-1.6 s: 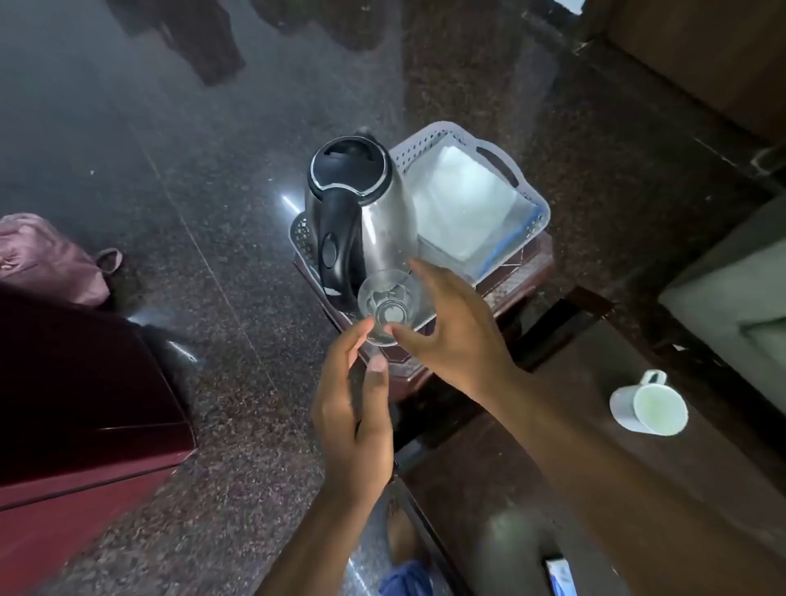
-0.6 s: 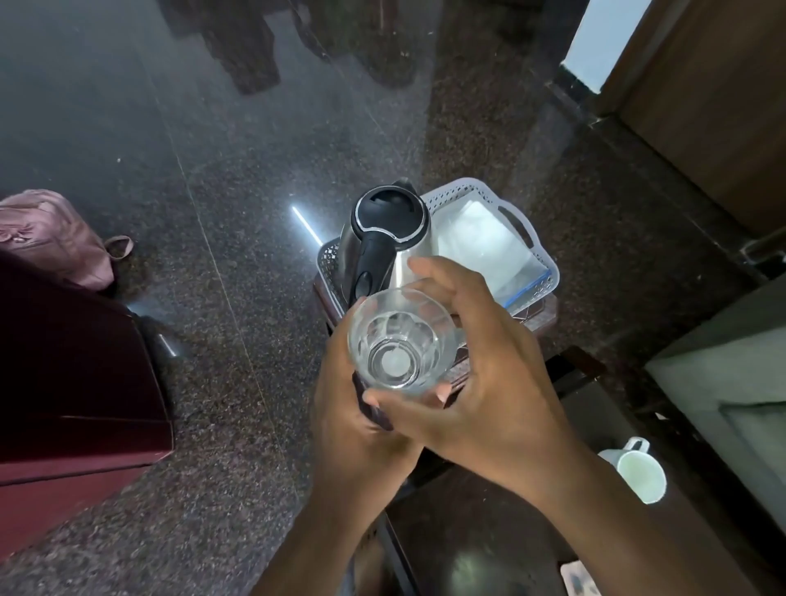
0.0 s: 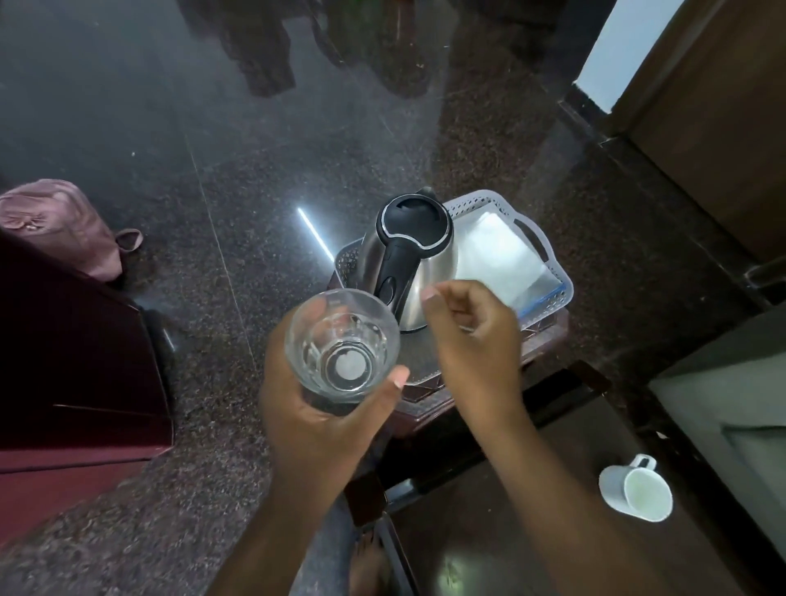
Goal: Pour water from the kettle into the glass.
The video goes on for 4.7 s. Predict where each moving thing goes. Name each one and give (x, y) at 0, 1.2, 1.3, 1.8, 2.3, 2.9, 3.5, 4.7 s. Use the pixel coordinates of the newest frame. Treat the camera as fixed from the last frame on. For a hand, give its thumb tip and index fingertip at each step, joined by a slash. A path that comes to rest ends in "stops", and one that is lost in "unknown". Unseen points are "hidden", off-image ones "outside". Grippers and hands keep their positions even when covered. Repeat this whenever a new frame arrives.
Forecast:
clear drinking glass: (344, 349) (303, 242) (308, 239) (508, 376) outside outside outside outside
steel kettle with black lid: (408, 256) (418, 233) (433, 229) (716, 397) hidden hidden hidden hidden
left hand: (397, 369)/(328, 308) (350, 263)/(283, 207) (360, 261)/(295, 203) (590, 453)/(501, 304) outside unknown
right hand: (424, 293)/(425, 296) (426, 240)/(397, 310) (451, 239)/(422, 320) outside unknown

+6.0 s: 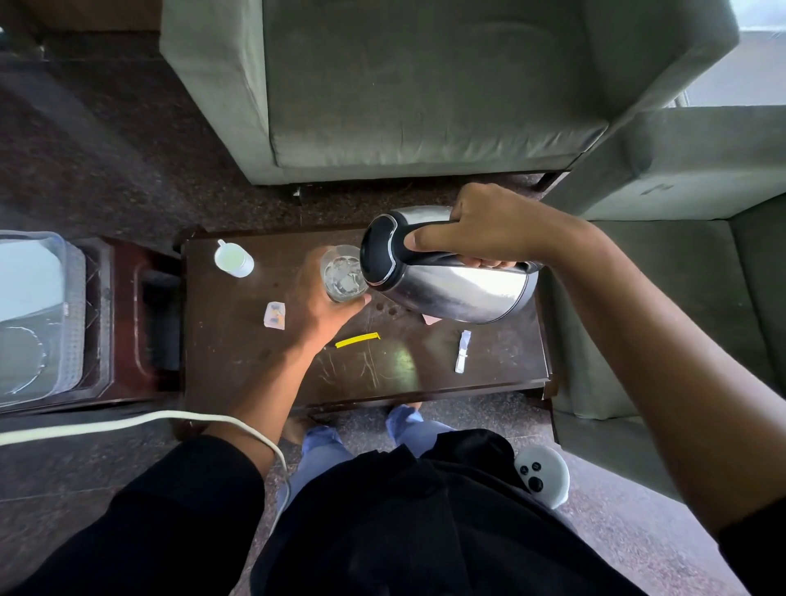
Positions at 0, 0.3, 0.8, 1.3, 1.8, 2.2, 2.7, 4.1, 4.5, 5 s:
clear drinking glass: (344, 274) (346, 273) (347, 271) (352, 270) (352, 269) (353, 258) (350, 242) (362, 254) (363, 256) (357, 250)
steel kettle with black lid: (445, 264) (445, 264) (444, 266) (447, 263) (446, 267) (441, 259) (431, 228) (424, 198) (423, 197) (381, 184)
left hand: (368, 298)/(339, 253) (371, 296)/(346, 252) (370, 295)/(342, 251) (378, 291)/(350, 249) (384, 287)/(351, 248) (380, 278)/(354, 241) (370, 261)/(345, 229) (378, 267)/(352, 246) (380, 268)/(351, 247) (343, 244)/(313, 214)
right hand: (403, 237)/(466, 264) (403, 236)/(469, 263) (403, 235)/(464, 265) (406, 234)/(466, 263) (411, 243)/(472, 269) (440, 238)/(505, 271) (446, 241)/(494, 273) (434, 232)/(454, 258) (432, 231)/(454, 256) (390, 218)/(421, 241)

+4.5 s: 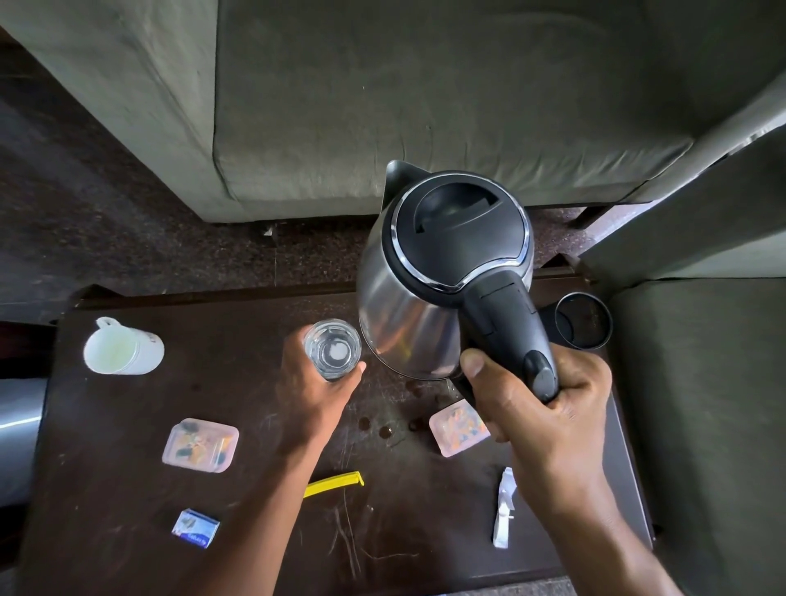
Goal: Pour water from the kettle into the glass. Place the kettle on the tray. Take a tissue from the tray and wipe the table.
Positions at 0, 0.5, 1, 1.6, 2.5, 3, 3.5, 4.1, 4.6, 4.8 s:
clear drinking glass: (334, 348) (318, 345) stops
steel kettle with black lid: (443, 270) (362, 254) outside outside outside outside outside stops
left hand: (365, 364)/(315, 329) (275, 355)/(224, 289) outside outside outside outside outside outside outside outside
right hand: (469, 363)/(521, 413) (351, 355)/(443, 401) unknown

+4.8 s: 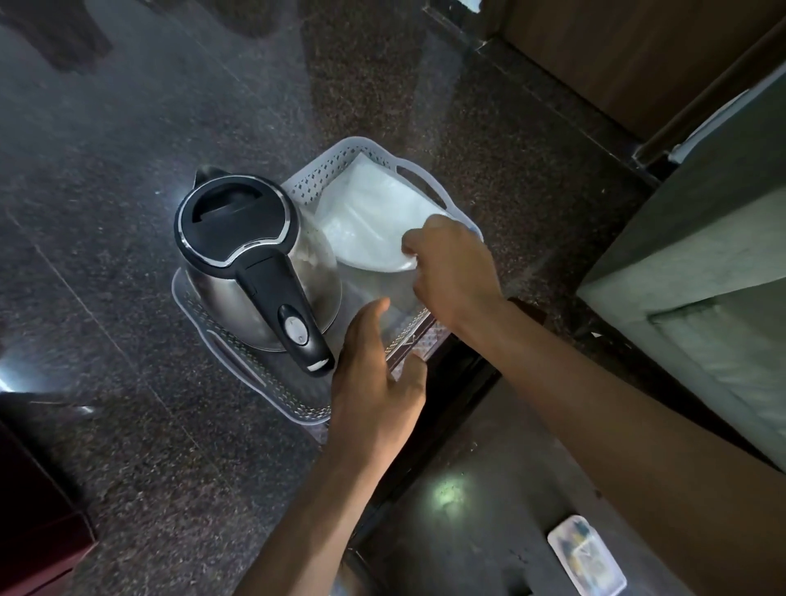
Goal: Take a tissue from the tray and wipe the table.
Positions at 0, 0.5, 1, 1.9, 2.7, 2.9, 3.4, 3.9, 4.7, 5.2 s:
clear zip bag with blue seal: (378, 217) (450, 265) (690, 466) outside outside outside outside outside outside outside
white paper tissues: (373, 217) (446, 265) (688, 470) outside outside outside outside outside outside outside
left hand: (407, 352)/(384, 298) (402, 314)/(424, 318) (627, 470)/(578, 417) outside outside outside outside outside outside outside
right hand: (433, 263)/(413, 251) (548, 267)/(525, 266) outside outside outside outside outside outside outside outside

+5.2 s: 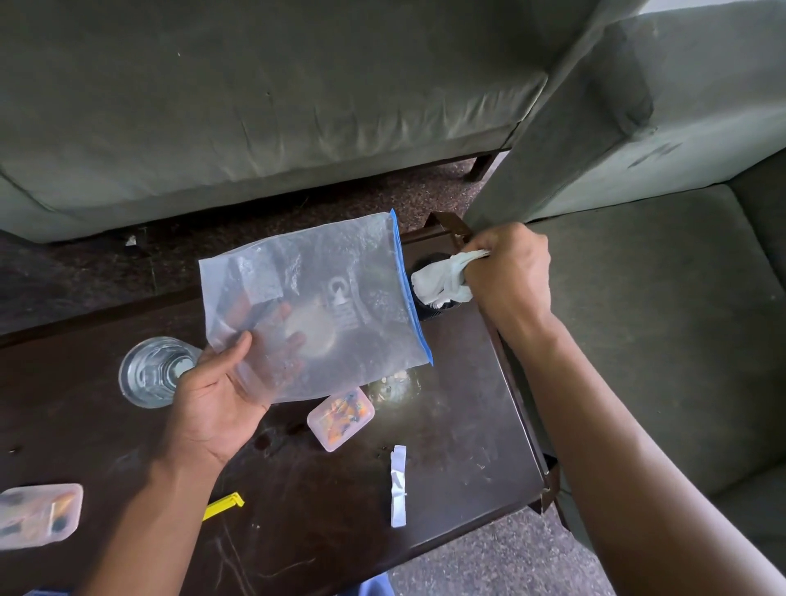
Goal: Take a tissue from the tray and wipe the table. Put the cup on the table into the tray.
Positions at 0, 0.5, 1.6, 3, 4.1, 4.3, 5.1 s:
clear zip bag with blue seal: (314, 308) (327, 312) (154, 347) outside outside stops
left hand: (254, 338)/(263, 301) (273, 335)/(281, 301) outside/(46, 343) outside outside outside (50, 403)/(32, 336)
right hand: (478, 274)/(455, 257) (458, 282)/(438, 269) (180, 350)/(179, 338) outside outside outside (282, 365)/(304, 306)

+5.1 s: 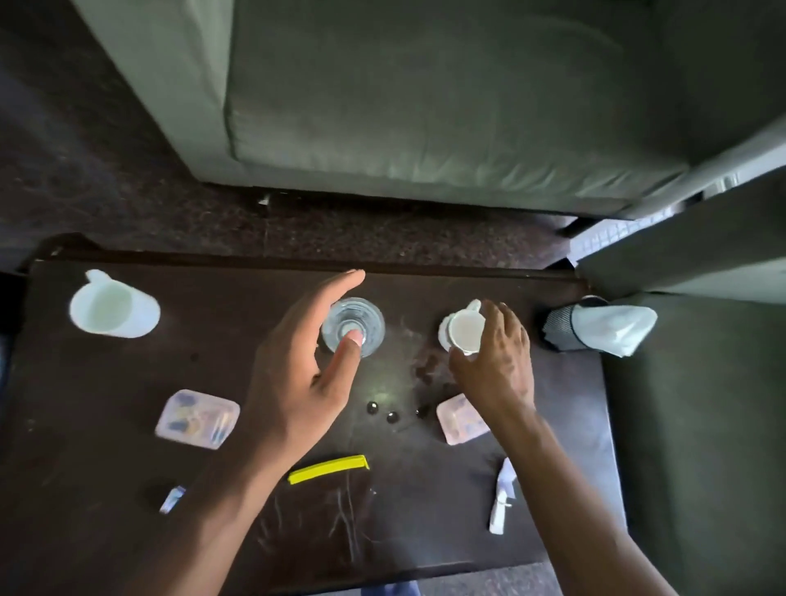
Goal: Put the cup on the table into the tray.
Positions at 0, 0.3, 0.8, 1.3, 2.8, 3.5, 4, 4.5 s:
tall white mug: (114, 308) (114, 308) (114, 308) (114, 308) (115, 307) outside outside outside
small white cup: (463, 331) (466, 332) (489, 311) (380, 281) outside outside outside outside
left hand: (352, 331)/(357, 274) (417, 341)/(422, 292) (447, 349)/(440, 281) (389, 335)/(342, 248) outside outside outside outside
right hand: (457, 356)/(484, 311) (457, 355)/(480, 324) (472, 329)/(507, 302) (358, 322)/(389, 249) (97, 335)/(111, 279) outside outside outside

